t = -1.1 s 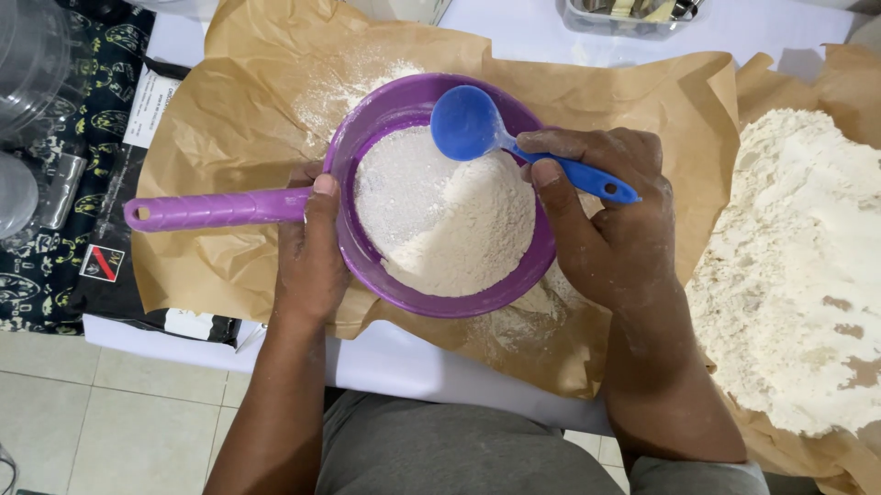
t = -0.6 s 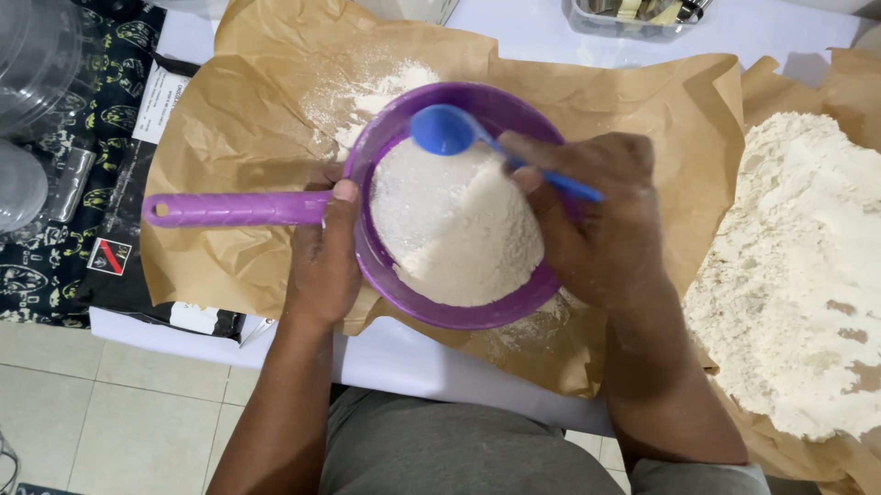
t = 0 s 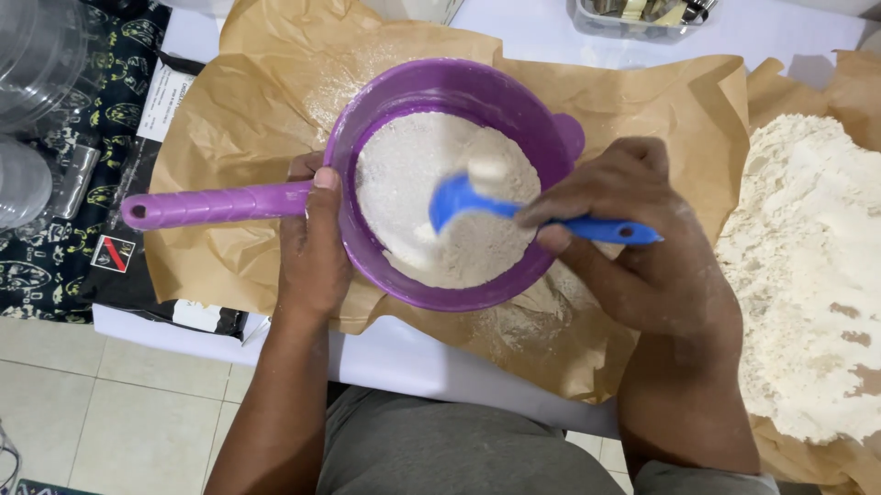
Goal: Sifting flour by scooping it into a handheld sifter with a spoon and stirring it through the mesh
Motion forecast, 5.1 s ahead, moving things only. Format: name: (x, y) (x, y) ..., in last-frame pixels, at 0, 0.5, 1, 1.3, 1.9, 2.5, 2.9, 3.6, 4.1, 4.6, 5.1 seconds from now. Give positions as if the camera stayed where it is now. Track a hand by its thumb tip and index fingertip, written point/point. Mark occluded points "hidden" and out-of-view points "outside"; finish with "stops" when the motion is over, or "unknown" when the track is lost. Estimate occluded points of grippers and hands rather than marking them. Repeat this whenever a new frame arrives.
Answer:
purple handheld sifter: (447, 186) (452, 187) (455, 178) (466, 187) (451, 173) (456, 179) (448, 175) (464, 175) (473, 194) (470, 191) (447, 176)
blue plastic spoon: (526, 214) (540, 151) (551, 170) (467, 230) (519, 211) (525, 196) (534, 204) (524, 213) (565, 167) (543, 164) (579, 138)
left hand: (325, 175)/(345, 167) (330, 178)/(346, 168) (331, 175)/(350, 166) (347, 178)/(364, 161) (321, 173)/(343, 164) (336, 176)/(351, 156) (324, 173)/(344, 159) (361, 184)/(337, 144) (364, 190)/(369, 164) (349, 187)/(365, 163) (322, 167)/(341, 166)
right hand: (535, 236)/(521, 228) (553, 180)/(544, 155) (564, 181)/(554, 181) (493, 253)/(474, 233) (536, 234)/(521, 213) (541, 217)/(537, 205) (552, 211)/(538, 202) (529, 180)/(509, 211) (624, 124)/(582, 151) (563, 180)/(542, 171) (650, 145)/(612, 140)

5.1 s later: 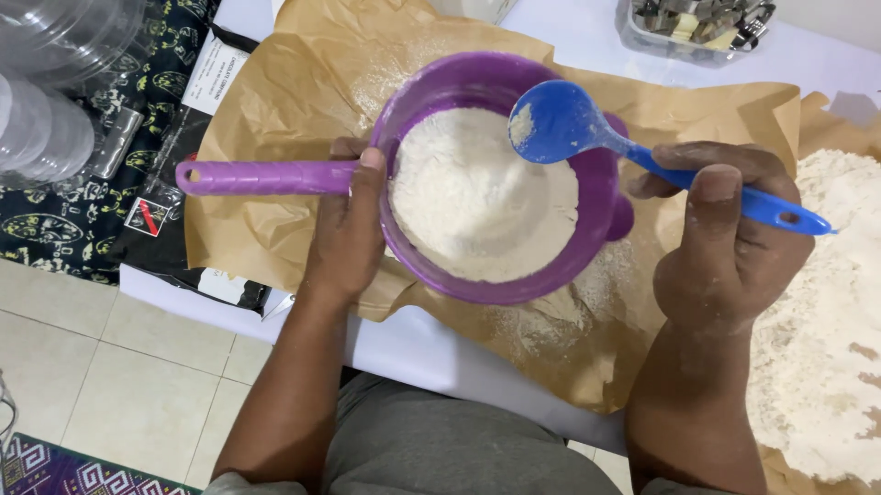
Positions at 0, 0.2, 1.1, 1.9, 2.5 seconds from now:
purple handheld sifter: (493, 179) (498, 188) (522, 194) (509, 171) (526, 190)
blue plastic spoon: (639, 154) (634, 161) (674, 218) (721, 239) (716, 271)
left hand: (375, 157)/(388, 157) (375, 152)/(393, 155) (383, 146)/(412, 134) (399, 156)/(418, 152) (394, 165)/(408, 183)
right hand: (716, 167)/(670, 159) (704, 166)/(659, 156) (803, 249)/(753, 251) (865, 282)/(783, 268) (856, 337)/(782, 293)

